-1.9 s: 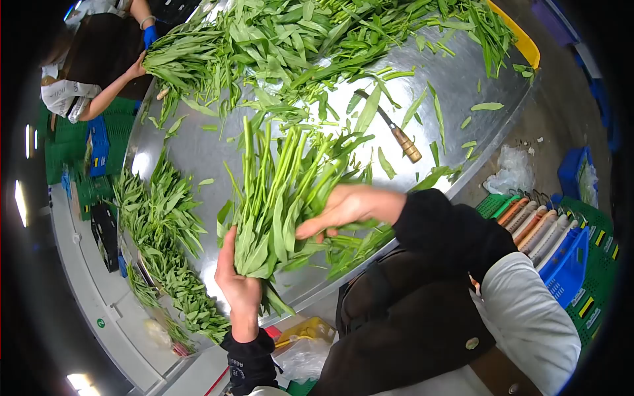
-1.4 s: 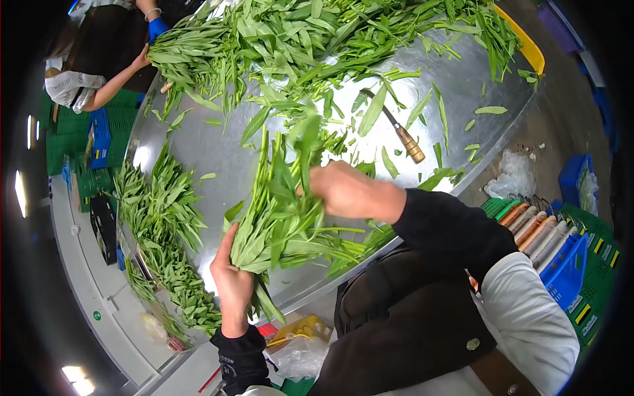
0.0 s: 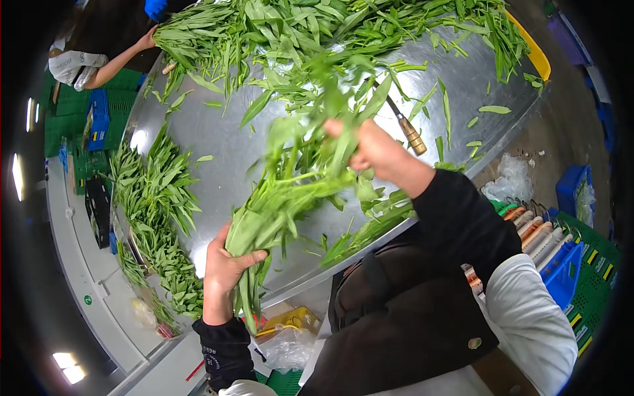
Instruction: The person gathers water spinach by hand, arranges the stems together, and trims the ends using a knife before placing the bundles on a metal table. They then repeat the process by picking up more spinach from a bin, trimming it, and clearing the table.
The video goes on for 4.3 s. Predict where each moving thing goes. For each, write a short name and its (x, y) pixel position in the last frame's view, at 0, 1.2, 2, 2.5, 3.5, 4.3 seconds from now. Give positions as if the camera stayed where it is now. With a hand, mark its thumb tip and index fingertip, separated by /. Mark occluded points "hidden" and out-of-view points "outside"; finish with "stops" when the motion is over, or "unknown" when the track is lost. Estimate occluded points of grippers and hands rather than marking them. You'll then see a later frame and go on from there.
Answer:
long-stemmed water spinach bunch: (272, 208) (259, 216) (242, 233) (235, 245) (264, 234) (273, 240)
handful of loose spinach leaves: (339, 114) (397, 96) (374, 121) (381, 114) stops
left hand: (266, 255)/(247, 217) (253, 260)/(238, 231) (240, 282)/(235, 263) (236, 289)/(249, 285) (258, 285)/(275, 276) (260, 289)/(272, 279)
right hand: (328, 125)/(328, 140) (399, 94)/(384, 89) (354, 123)/(342, 109) (320, 167)/(328, 157) (350, 78)/(358, 93) (281, 141)/(279, 159)

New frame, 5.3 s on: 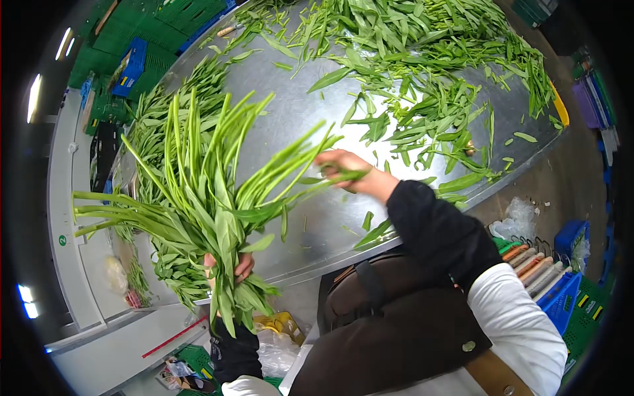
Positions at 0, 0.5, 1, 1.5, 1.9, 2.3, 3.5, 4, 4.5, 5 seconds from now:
long-stemmed water spinach bunch: (210, 208) (185, 237) (177, 234) (207, 206) (263, 145) (295, 161) (290, 162) (285, 163) (289, 163) (282, 160)
handful of loose spinach leaves: (436, 121) (436, 121) (436, 121) (436, 121) (475, 109) (469, 113) stops
left hand: (207, 259)/(234, 257) (183, 275)/(200, 273) (168, 279)/(194, 271) (212, 236)/(200, 224) (256, 173)/(247, 153) (284, 202)/(278, 157) (308, 175)/(290, 156) (306, 175)/(286, 153) (308, 176)/(287, 154) (301, 193)/(282, 171)
right hand: (322, 155)/(317, 160) (325, 186)/(316, 156) (313, 158)/(312, 165) (334, 168)/(325, 158) (443, 102)/(442, 83) (446, 107)/(429, 86) (362, 130)/(364, 127) (315, 140)/(310, 136) (347, 124)/(351, 126) (291, 112)/(287, 110)

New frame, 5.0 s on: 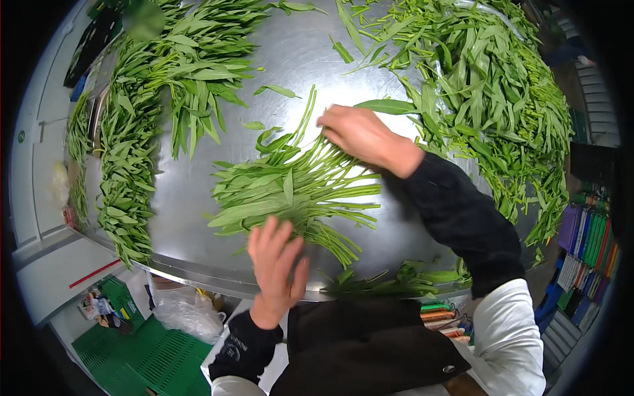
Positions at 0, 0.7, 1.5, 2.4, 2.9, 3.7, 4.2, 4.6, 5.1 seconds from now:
long-stemmed water spinach bunch: (292, 190) (283, 205) (318, 222) (329, 214) (336, 215) (343, 208) (340, 205) (335, 208) (257, 156)
left hand: (305, 259)/(295, 231) (318, 244)/(324, 234) (330, 280)/(332, 267) (341, 256)/(344, 252) (336, 268)/(341, 260) (350, 263)/(354, 259) (354, 269)/(356, 253) (357, 277)/(360, 256) (296, 240)/(291, 223)
right hand: (332, 133)/(328, 126) (319, 236)/(333, 229) (337, 281)/(334, 261) (341, 275)/(339, 270) (368, 266)/(364, 267) (361, 262)/(356, 265) (344, 292)/(365, 255) (341, 297)/(361, 253) (385, 282)/(389, 257)

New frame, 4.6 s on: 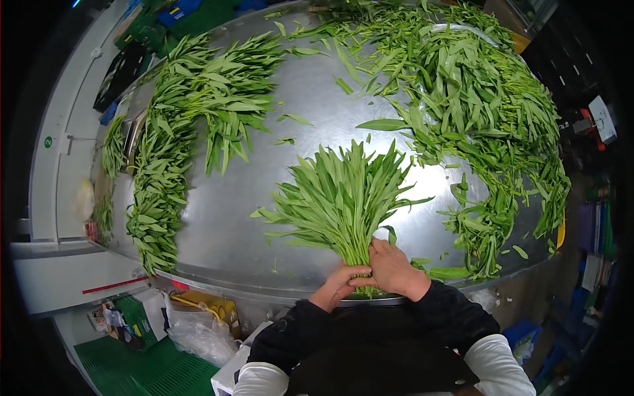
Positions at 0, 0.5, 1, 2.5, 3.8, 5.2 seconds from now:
long-stemmed water spinach bunch: (345, 208) (280, 161) (326, 212) (206, 203) (225, 120) (227, 117)
left hand: (368, 270)/(370, 254) (312, 232)/(308, 219) (273, 225)/(277, 213) (249, 260)/(247, 253) (187, 133)/(192, 120) (360, 248)/(358, 222)
right hand: (353, 286)/(370, 246) (391, 262)/(393, 243) (422, 273)/(423, 262) (339, 298)/(341, 287) (325, 226)/(322, 244) (478, 261)/(489, 249)

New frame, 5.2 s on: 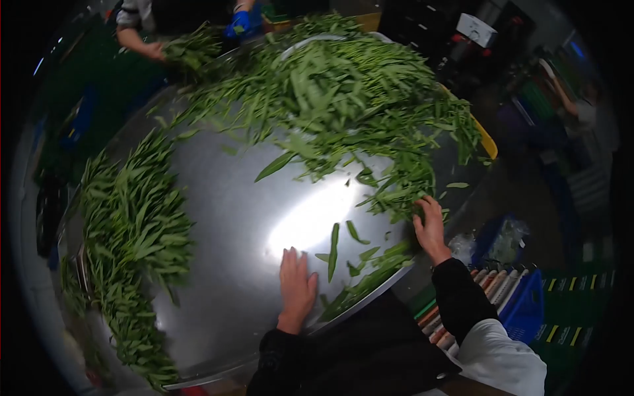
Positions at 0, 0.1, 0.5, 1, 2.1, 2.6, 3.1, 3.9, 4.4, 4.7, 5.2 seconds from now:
handful of loose spinach leaves: (401, 190) (401, 188) (395, 192) (398, 191) (397, 208) stops
thick water spinach bunch: hidden hidden hidden hidden (373, 49) (380, 47) (392, 31) (465, 50) (389, 118) (285, 232) (299, 232)
left hand: (307, 273)/(291, 254) (305, 265)/(286, 248) (354, 281)/(327, 281) (400, 187)/(392, 175) (381, 136)/(374, 125) (361, 38)/(368, 42) (385, 53)/(375, 43) (486, 65)/(452, 36) (404, 121)/(367, 88) (330, 217)/(303, 185) (332, 236)/(296, 198)
right hand: (417, 219)/(419, 203) (424, 213)/(425, 197) (437, 193)/(434, 182) (437, 146)/(433, 142) (395, 57)/(386, 42) (402, 55)/(391, 35) (400, 42)/(400, 28) (472, 66)/(467, 49) (435, 133)/(421, 95) (437, 180)/(436, 179) (447, 181)/(440, 182)

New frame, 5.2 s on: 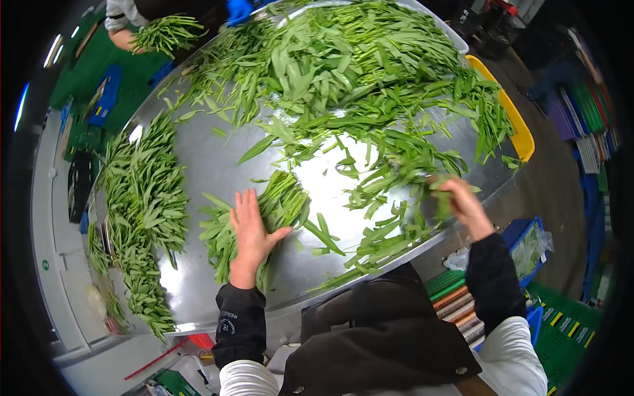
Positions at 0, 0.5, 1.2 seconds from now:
wooden-handled knife: (434, 184) (348, 204) (300, 202)
left hand: (290, 231)/(253, 192) (296, 213)/(263, 189) (289, 209)/(267, 192)
right hand: (438, 188)/(433, 187) (351, 214)/(351, 201) (299, 210)/(306, 202)

